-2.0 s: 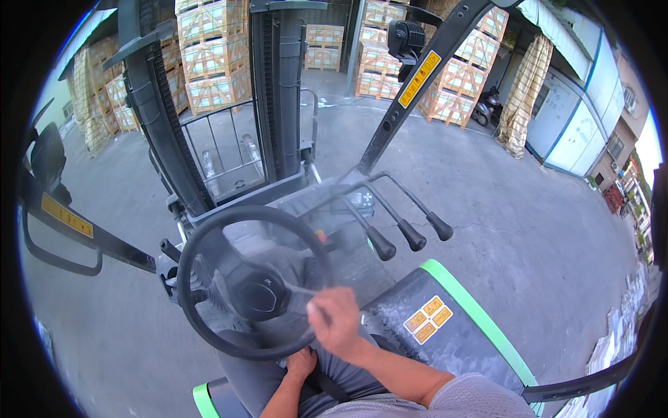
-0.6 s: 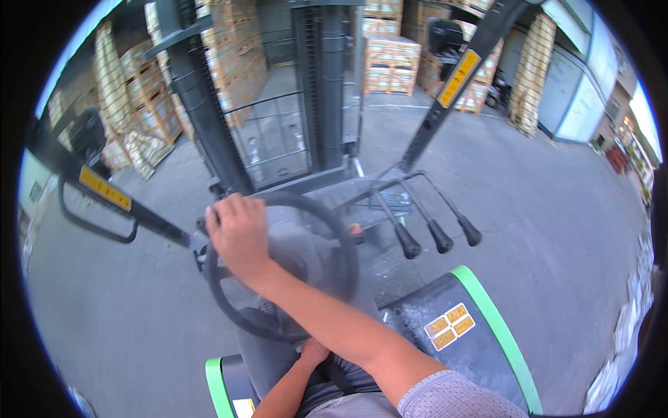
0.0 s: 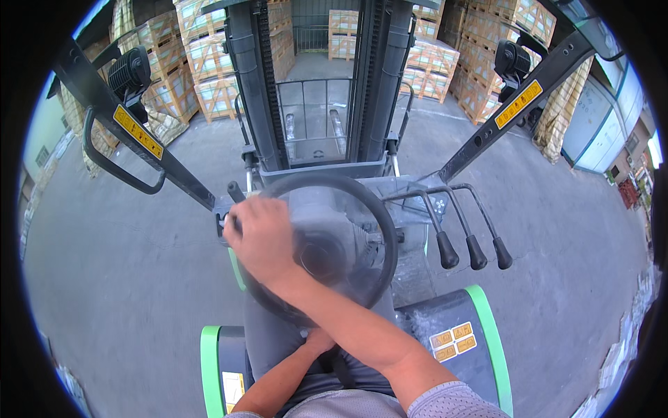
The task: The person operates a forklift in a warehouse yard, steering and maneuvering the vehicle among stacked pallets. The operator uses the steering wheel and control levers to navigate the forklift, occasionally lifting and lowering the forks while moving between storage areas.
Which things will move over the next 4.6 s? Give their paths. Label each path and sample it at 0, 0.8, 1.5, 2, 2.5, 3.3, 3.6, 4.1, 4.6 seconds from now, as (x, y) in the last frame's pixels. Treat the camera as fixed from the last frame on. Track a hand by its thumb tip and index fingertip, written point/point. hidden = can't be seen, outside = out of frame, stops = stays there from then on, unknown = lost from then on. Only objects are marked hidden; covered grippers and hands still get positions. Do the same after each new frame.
black steering wheel: (317, 252) (310, 245) (304, 245) (304, 245) (304, 245) (307, 240) (298, 232) (268, 199) (293, 210)
control lever with black grip: (500, 246) (500, 246) (486, 248) (475, 195) (461, 190) (422, 164) stops
left hand: (341, 330)/(340, 322) (256, 274)/(270, 275) (236, 212)/(243, 221) (239, 220)/(240, 234) (230, 194)/(233, 209) (248, 212)/(252, 221) (235, 206)/(243, 216) (220, 191)/(231, 197) (239, 192)/(246, 200)
right hand: (231, 222)/(239, 220) (320, 173)/(331, 165) (473, 266)/(481, 258) (476, 187)/(479, 191) (461, 193)/(474, 192) (231, 238)/(233, 228) (303, 282)/(304, 278) (264, 142)/(267, 143) (330, 200)/(334, 197)

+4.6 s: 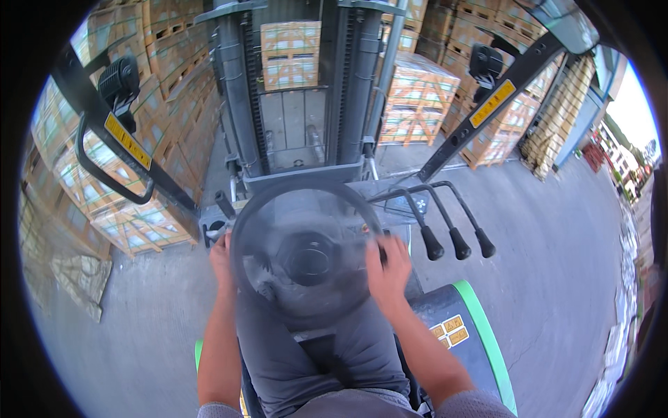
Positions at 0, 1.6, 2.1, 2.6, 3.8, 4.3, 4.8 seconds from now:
black steering wheel: (307, 256) (298, 208) (313, 189) (300, 170) (278, 163) (294, 161) (325, 139)
left hand: (227, 232)/(235, 241) (227, 209)/(232, 206) (236, 192)/(247, 200) (224, 190)/(233, 199) (198, 180)/(208, 184) (223, 173)/(231, 184) (248, 144)/(257, 161)
right hand: (367, 245)/(371, 242) (245, 264)/(250, 257) (236, 182)/(242, 178) (247, 135)/(253, 136) (211, 129)/(218, 130) (225, 221)/(230, 212) (399, 140)/(401, 150)

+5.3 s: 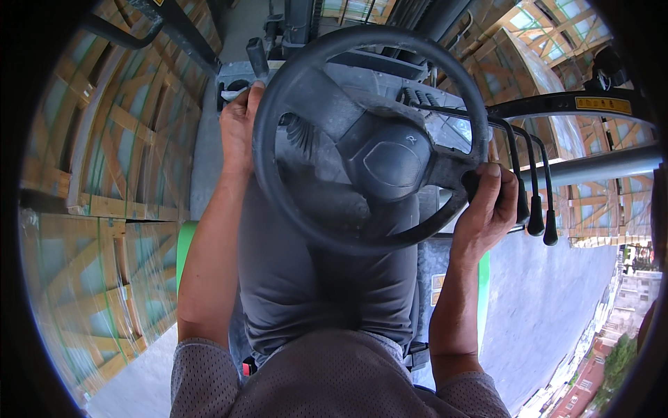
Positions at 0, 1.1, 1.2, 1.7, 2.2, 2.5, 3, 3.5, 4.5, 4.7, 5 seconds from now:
black steering wheel: (380, 149) (359, 126) (363, 129) (344, 123) stops
control lever with black grip: (535, 209) (535, 209) (535, 209) (535, 209) (489, 163) (491, 194) (494, 196) (477, 186) (472, 167) (485, 140) (497, 141)
left hand: (257, 81)/(272, 98) (258, 77)/(268, 90) (264, 78)/(274, 93) (268, 95)/(275, 105) (251, 110)/(260, 122) (269, 101)/(278, 113) (280, 96)/(287, 110) (270, 103)/(278, 114) (263, 109)/(271, 117) (266, 111)/(269, 116) (271, 118)/(271, 121)
right hand: (494, 166)/(481, 169) (349, 209)/(357, 203) (353, 207)/(361, 201) (409, 189)/(414, 178) (481, 168)/(487, 163) (483, 197)/(487, 197) (486, 196)/(489, 197) (467, 191)/(473, 190) (463, 173)/(470, 170) (475, 151)/(485, 145) (412, 148)/(426, 135)

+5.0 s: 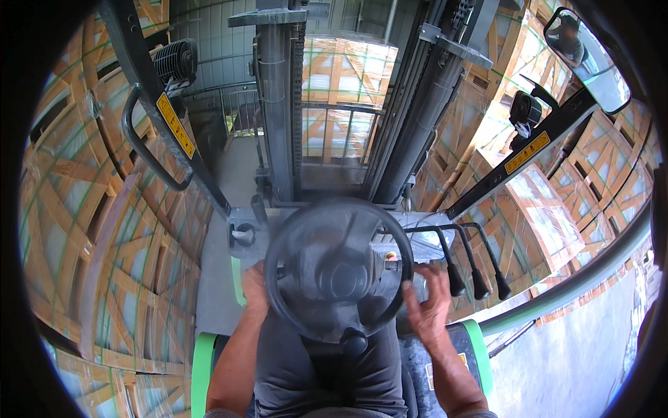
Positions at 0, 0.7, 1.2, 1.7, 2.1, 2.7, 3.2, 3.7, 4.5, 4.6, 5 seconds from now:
black steering wheel: (340, 273) (340, 294) (328, 286) (318, 277) (342, 284) (391, 274) (381, 278) (338, 277) (284, 264) (291, 273) (377, 285)
left hand: (269, 266)/(269, 269) (262, 280)/(263, 289) (249, 268)/(253, 279) (240, 263)/(245, 277) (255, 278)/(266, 285) (307, 269)/(307, 278) (298, 265)/(297, 263) (263, 268)/(266, 266) (226, 255)/(225, 265) (226, 263)/(227, 272) (293, 275)/(293, 288)
right hand: (408, 286)/(419, 271) (332, 358)/(335, 352) (320, 348)/(323, 342) (313, 339)/(317, 334) (329, 353)/(329, 349) (317, 253)/(317, 247) (349, 203)/(351, 198) (300, 204)/(303, 198) (259, 184)/(263, 182) (264, 191)/(267, 189) (428, 218)/(427, 213)

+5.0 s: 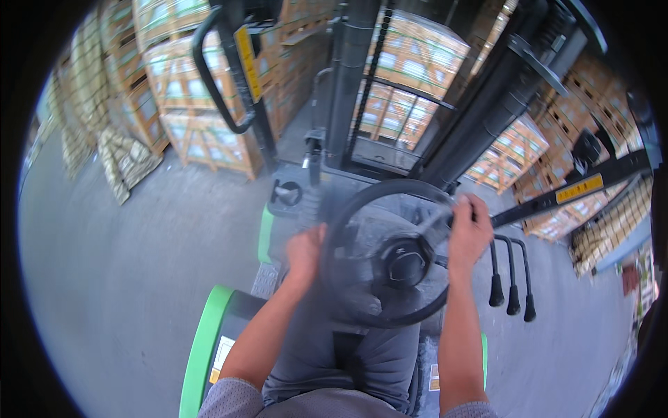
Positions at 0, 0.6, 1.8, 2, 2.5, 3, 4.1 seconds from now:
black steering wheel: (397, 257) (415, 264) (452, 261) (464, 263) (459, 257) (495, 233) (382, 250)
left hand: (322, 226)/(317, 239) (339, 229)/(334, 242) (384, 228)/(379, 243) (400, 230)/(394, 245) (405, 231)/(401, 242) (436, 202)/(431, 215) (310, 220)/(307, 228)
right hand: (462, 201)/(461, 198) (448, 308)/(446, 306) (410, 222)/(413, 219) (418, 274)/(419, 270) (431, 238)/(430, 230) (548, 222)/(550, 218) (437, 268)/(436, 267)

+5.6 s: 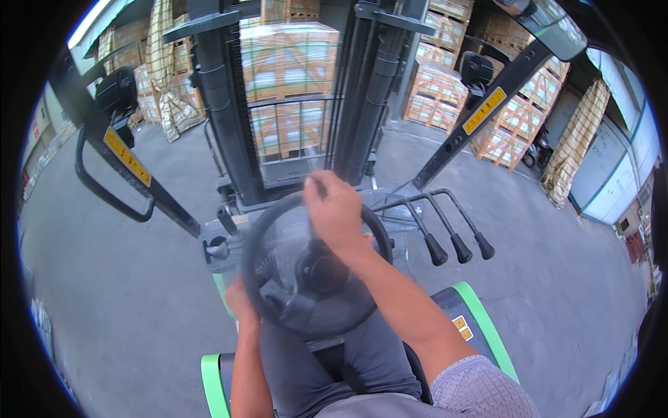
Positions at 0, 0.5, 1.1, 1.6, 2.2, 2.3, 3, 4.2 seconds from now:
black steering wheel: (318, 266) (298, 267) (286, 266) (275, 260) (266, 271) (265, 270) (236, 290) (239, 321)
left hand: (246, 278)/(246, 279) (228, 277)/(229, 282) (217, 278)/(217, 289) (207, 279)/(208, 291) (200, 297)/(204, 310) (198, 297)/(203, 311) (180, 322)/(184, 329) (168, 351)/(179, 357)
right hand: (306, 183)/(309, 179) (276, 183)/(279, 179) (259, 185)/(262, 182) (243, 184)/(246, 184) (218, 203)/(223, 198) (216, 204)/(221, 199) (175, 230)/(180, 226) (165, 273)/(170, 269)

